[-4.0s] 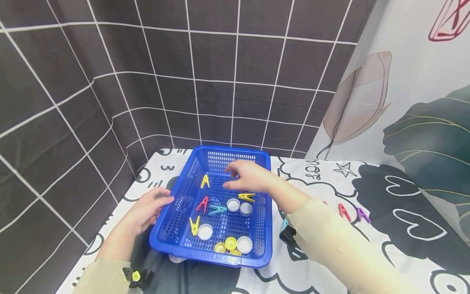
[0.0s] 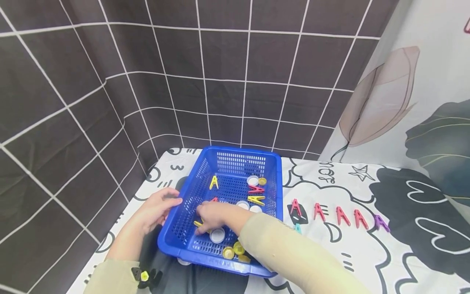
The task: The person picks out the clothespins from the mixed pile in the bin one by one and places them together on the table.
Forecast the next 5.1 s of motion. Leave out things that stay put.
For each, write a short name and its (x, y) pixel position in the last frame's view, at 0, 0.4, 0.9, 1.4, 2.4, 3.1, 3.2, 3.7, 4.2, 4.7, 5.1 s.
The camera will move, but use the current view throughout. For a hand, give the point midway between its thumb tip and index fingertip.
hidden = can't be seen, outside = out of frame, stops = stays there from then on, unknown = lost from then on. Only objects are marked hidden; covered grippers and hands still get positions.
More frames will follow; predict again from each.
yellow clothespin: (199, 225) (199, 223) (197, 223) (206, 201) (293, 191) (324, 217) (325, 220) (328, 232) (323, 235) stops
right hand: (201, 227) (202, 227) (198, 226) (205, 200) (300, 191) (331, 220) (334, 225) (334, 241) (330, 246) (331, 237) (316, 209)

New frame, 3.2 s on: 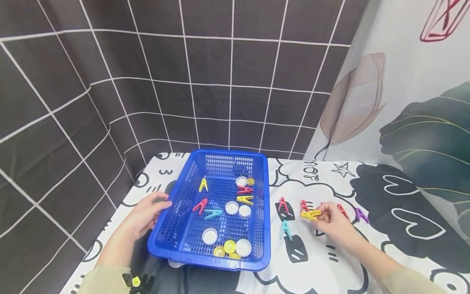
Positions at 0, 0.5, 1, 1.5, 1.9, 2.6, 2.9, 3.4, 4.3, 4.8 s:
yellow clothespin: (311, 215) (313, 226) (309, 229) stops
right hand: (319, 219) (319, 234) (316, 239) (316, 230) (301, 205) (238, 193) (224, 198) (211, 197) (206, 219) (204, 220)

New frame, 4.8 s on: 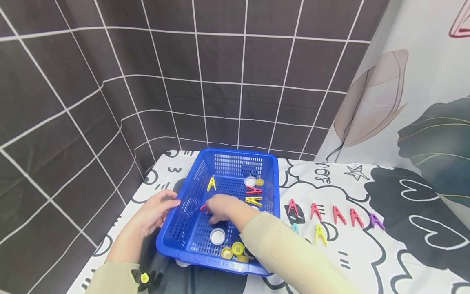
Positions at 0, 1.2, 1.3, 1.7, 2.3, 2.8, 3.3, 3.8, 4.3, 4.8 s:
teal clothespin: hidden (216, 207) (218, 203) (227, 188) (263, 178) (286, 174) (321, 187) (338, 216) (346, 235) (347, 237)
right hand: (212, 220) (212, 199) (213, 196) (229, 184) (271, 176) (297, 178) (329, 196) (345, 228) (353, 247) (352, 250)

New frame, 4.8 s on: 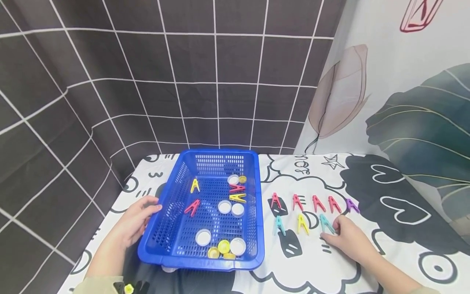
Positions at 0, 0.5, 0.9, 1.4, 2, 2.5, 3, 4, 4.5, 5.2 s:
right hand: (332, 235) (328, 213) (303, 190) (272, 185) (251, 183) (237, 183) (232, 187) (232, 200) (235, 205) (237, 210)

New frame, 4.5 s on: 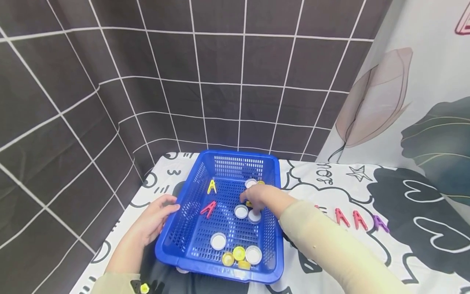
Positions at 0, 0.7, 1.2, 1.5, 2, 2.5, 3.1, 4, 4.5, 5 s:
yellow clothespin: (250, 205) (250, 210) (246, 205) (247, 202) (261, 194) (305, 187) (358, 208) (374, 238) (372, 244) (372, 245)
right hand: (251, 211) (253, 216) (244, 207) (244, 203) (258, 193) (303, 186) (352, 204) (369, 235) (368, 241) (368, 240)

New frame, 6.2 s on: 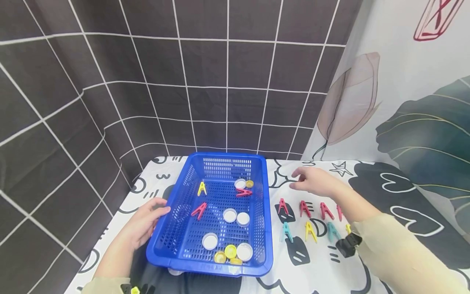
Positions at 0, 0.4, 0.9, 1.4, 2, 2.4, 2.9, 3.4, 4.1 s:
red clothespin: (199, 211) (199, 211) (199, 211) (199, 211) (199, 211) (199, 211) (199, 211) (198, 213) (202, 198)
right hand: (295, 183) (269, 180) (240, 180) (226, 183) (212, 191) (207, 200) (204, 215) (203, 216) (210, 203)

